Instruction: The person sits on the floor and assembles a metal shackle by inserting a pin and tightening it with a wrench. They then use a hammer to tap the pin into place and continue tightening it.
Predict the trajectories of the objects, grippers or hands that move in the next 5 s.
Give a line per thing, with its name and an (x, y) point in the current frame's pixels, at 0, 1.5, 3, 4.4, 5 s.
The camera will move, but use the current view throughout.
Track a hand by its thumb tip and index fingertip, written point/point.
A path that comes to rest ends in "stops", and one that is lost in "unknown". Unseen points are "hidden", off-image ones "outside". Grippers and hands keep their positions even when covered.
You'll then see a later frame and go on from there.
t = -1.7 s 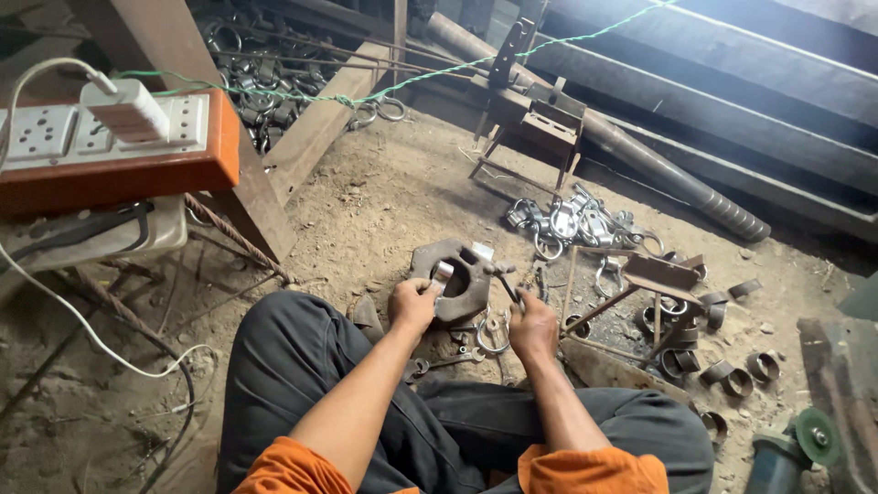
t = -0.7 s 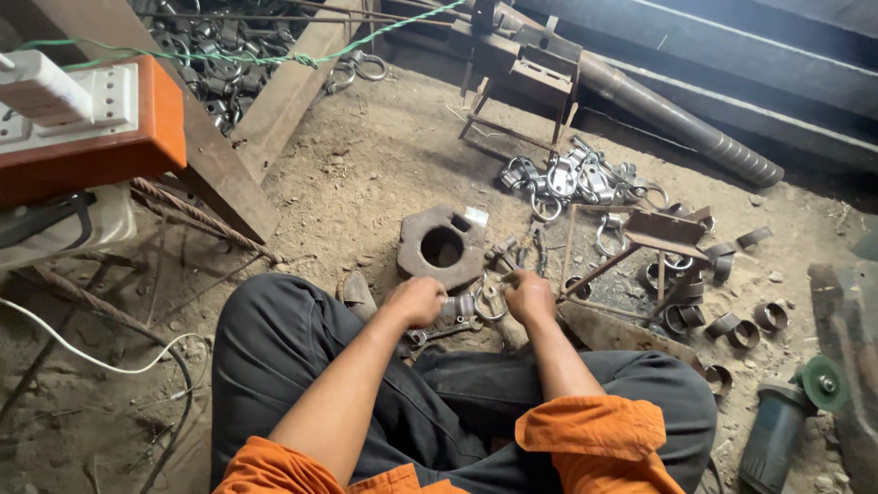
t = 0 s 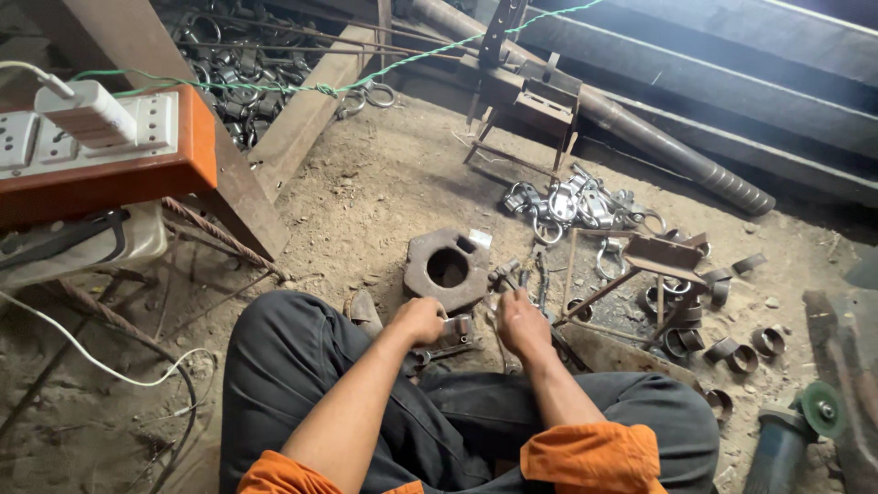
small metal hammer: (519, 290) (519, 290) (519, 290) (525, 283) (522, 258)
U-shaped steel shackle ring: (498, 317) (457, 276) (466, 274) (466, 269) (460, 276)
folded steel bracket with rolled sleeve: (457, 328) (456, 347) stops
left hand: (442, 325)/(445, 319) (449, 265)/(460, 262) (454, 249)/(466, 257) (460, 245)/(472, 259) (456, 276)/(450, 281)
right hand: (503, 307)/(507, 305) (505, 297)/(512, 296) (486, 265)/(481, 267) (535, 300)/(530, 295) (520, 261)/(526, 252)

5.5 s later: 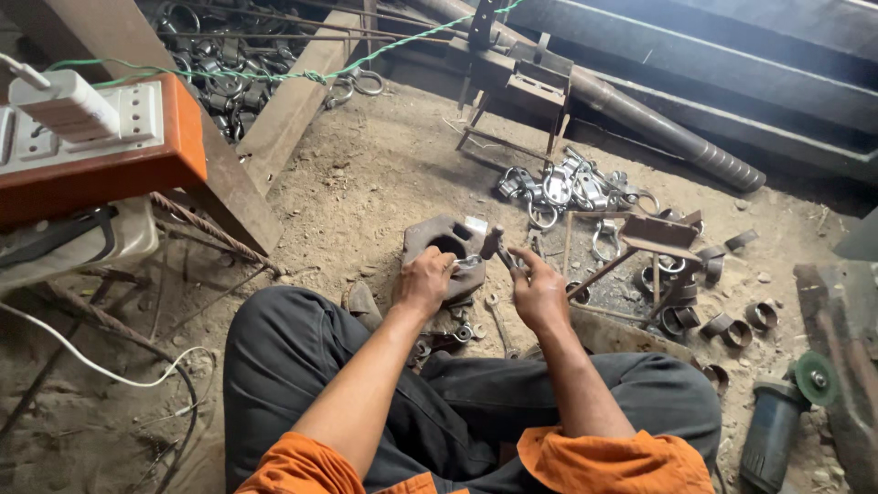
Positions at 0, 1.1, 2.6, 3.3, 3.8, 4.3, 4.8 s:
small metal hammer: (510, 265) (500, 242) (497, 238) (502, 263) (516, 232) (496, 263) (597, 203)
left hand: (454, 262)/(452, 272) (453, 249)/(465, 249) (457, 244)/(457, 255) (437, 226)/(444, 234) (449, 251)/(448, 258) (456, 250)/(456, 246) (453, 250)/(451, 245)
right hand: (514, 269)/(512, 246) (514, 263)/(508, 248) (511, 259)/(508, 255) (504, 274)/(512, 291) (517, 253)/(518, 281) (491, 290)/(479, 297) (577, 250)/(558, 257)

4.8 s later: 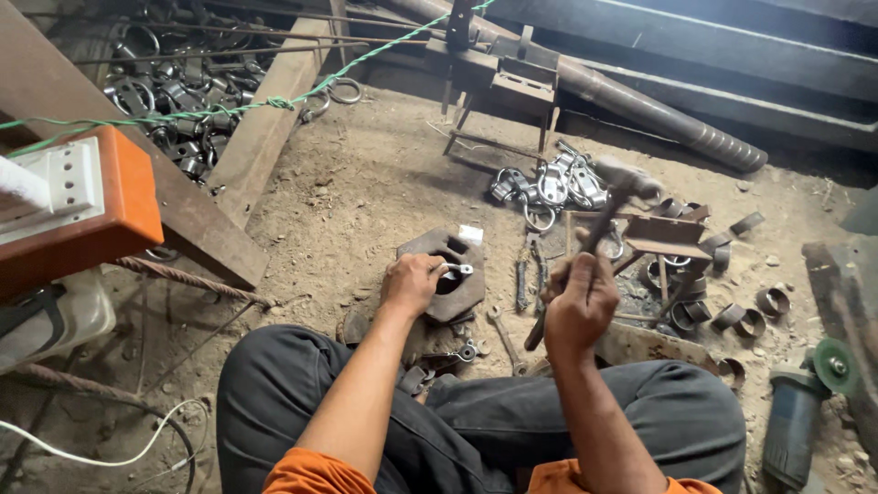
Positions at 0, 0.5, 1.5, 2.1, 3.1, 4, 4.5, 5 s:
small metal hammer: (597, 236) (535, 270) (528, 275) (580, 249) (533, 269) (537, 261) (517, 292) (534, 311)
U-shaped steel shackle ring: (450, 270) (441, 268) (452, 266) (448, 268) (448, 271) (453, 272) (440, 271) (448, 298)
left hand: (444, 267)/(442, 261) (432, 259)/(434, 260) (445, 257)/(446, 261) (445, 262)/(440, 265) (447, 267)/(443, 266) (450, 270)/(447, 268) (425, 249)/(436, 259) (415, 282)/(437, 289)
right hand: (575, 265)/(556, 273) (520, 282)/(516, 286) (528, 277)/(516, 279) (553, 275)/(545, 270) (526, 288)/(506, 312) (523, 287)/(527, 269) (524, 311)/(522, 289) (486, 292)/(467, 279)

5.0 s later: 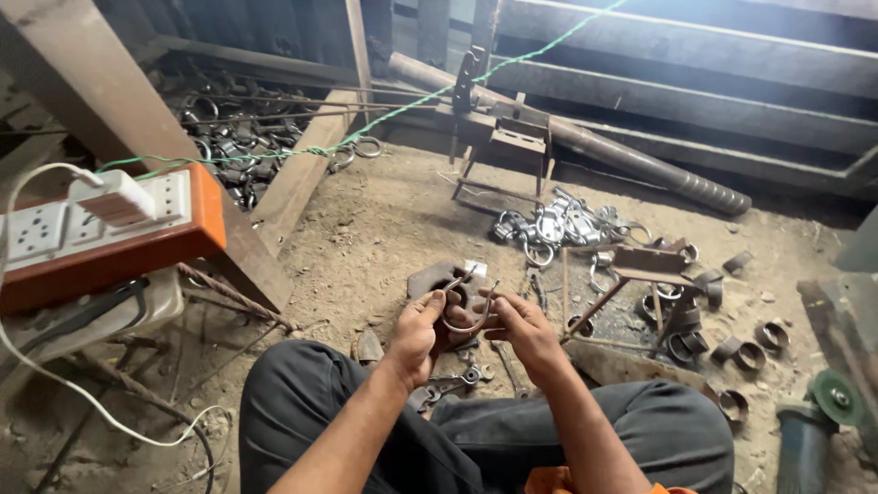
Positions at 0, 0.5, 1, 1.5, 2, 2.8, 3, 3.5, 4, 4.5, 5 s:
small metal hammer: (544, 330) (564, 350) stops
U-shaped steel shackle ring: (466, 307) (468, 312) (469, 300) (482, 296) (488, 306) (484, 304) (483, 302) (484, 300) (462, 288) (455, 298) (459, 330)
folded steel bracket with rolled sleeve: (461, 377) (461, 377) (461, 377) (461, 377) (461, 377) (461, 377) (461, 377) (461, 377) (461, 377) (473, 381) (525, 313)
left hand: (438, 292)/(457, 299) (462, 288)/(466, 287) (471, 280)/(468, 281) (476, 283)/(474, 276) (478, 281)/(478, 275) (475, 284)/(484, 291) (471, 280)/(481, 287) (470, 277)/(479, 283) (442, 270)/(453, 275) (433, 281)/(443, 284) (454, 309)/(460, 310)
right hand: (499, 302)/(482, 293) (480, 313)/(473, 310) (474, 318)/(469, 306) (497, 294)/(483, 291) (512, 286)/(493, 282) (507, 285)/(492, 279) (505, 285)/(490, 280) (504, 283)/(491, 279) (487, 340)/(489, 336) (487, 382)/(488, 368) (518, 317)/(512, 295)

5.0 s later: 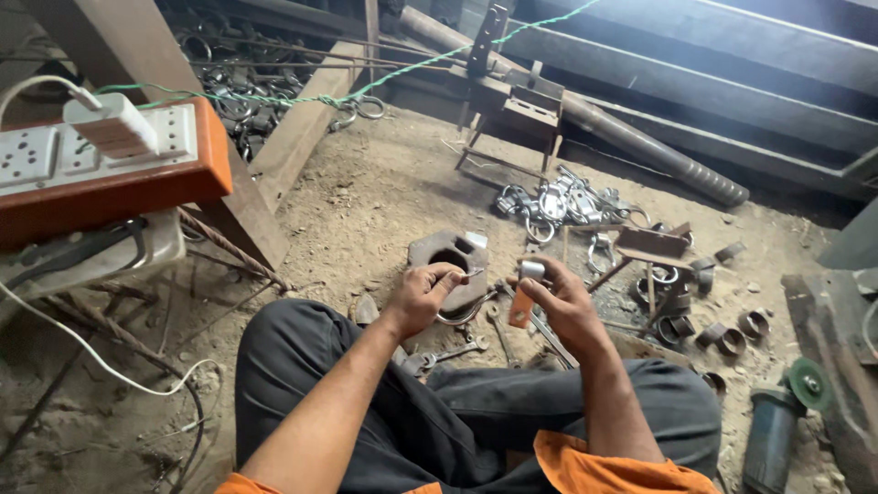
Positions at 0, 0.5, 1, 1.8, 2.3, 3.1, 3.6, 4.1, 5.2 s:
U-shaped steel shackle ring: (460, 296) (455, 333) (455, 333) (458, 330) (468, 267) (447, 261) (417, 238) (430, 239) (435, 254)
folded steel bracket with rolled sleeve: (528, 284) (493, 329) (490, 327) (491, 322) (503, 275) (477, 308) (432, 278) (451, 291) (447, 287)
steel bolt pin: hidden hidden hidden hidden hidden hidden hidden (488, 315) (474, 292)
left hand: (457, 274)/(462, 277) (472, 309)/(473, 314) (472, 307)/(473, 314) (473, 305)/(475, 309) (469, 292)/(462, 240) (471, 270)/(441, 236) (440, 255)/(404, 217) (458, 249)/(424, 225) (421, 240)/(433, 241)
right hand: (521, 287)/(516, 266) (503, 334)/(496, 314) (501, 335)/(487, 306) (502, 324)/(491, 305) (519, 281)/(509, 264) (484, 285)/(476, 284) (500, 298)/(501, 302) (496, 318)/(494, 312) (493, 302)/(492, 300)

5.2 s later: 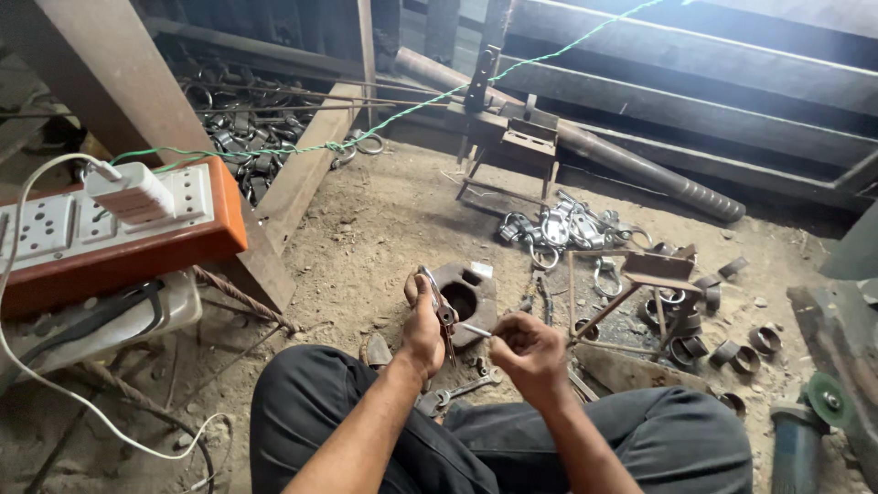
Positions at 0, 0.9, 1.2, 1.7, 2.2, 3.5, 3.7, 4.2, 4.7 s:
U-shaped steel shackle ring: (434, 291) (463, 290) (476, 292) (481, 292) (488, 276) (483, 311) (476, 312) (446, 303) (443, 299)
folded steel bracket with rolled sleeve: (447, 324) (464, 329) (488, 312) (488, 314) (485, 313) (505, 339) (506, 339) (458, 341) (452, 342)
steel bolt pin: (476, 329) (473, 328) (501, 317) (501, 316) (501, 315) (508, 319) (510, 316) (466, 326) (462, 327)
left hand: (419, 278)/(431, 277) (449, 294)/(445, 272) (471, 313)/(478, 280) (483, 320)/(476, 279) (472, 316)/(480, 277) (497, 344)/(500, 302) (481, 314)/(457, 295) (419, 289)/(445, 314) (415, 276)/(421, 304)
right hand: (496, 338)/(494, 337) (479, 335)/(480, 327) (510, 319)/(505, 310) (509, 322)/(506, 311) (505, 326)/(511, 311) (508, 328)/(507, 324) (513, 325)/(502, 329) (473, 332)/(451, 350) (449, 365)/(443, 357)

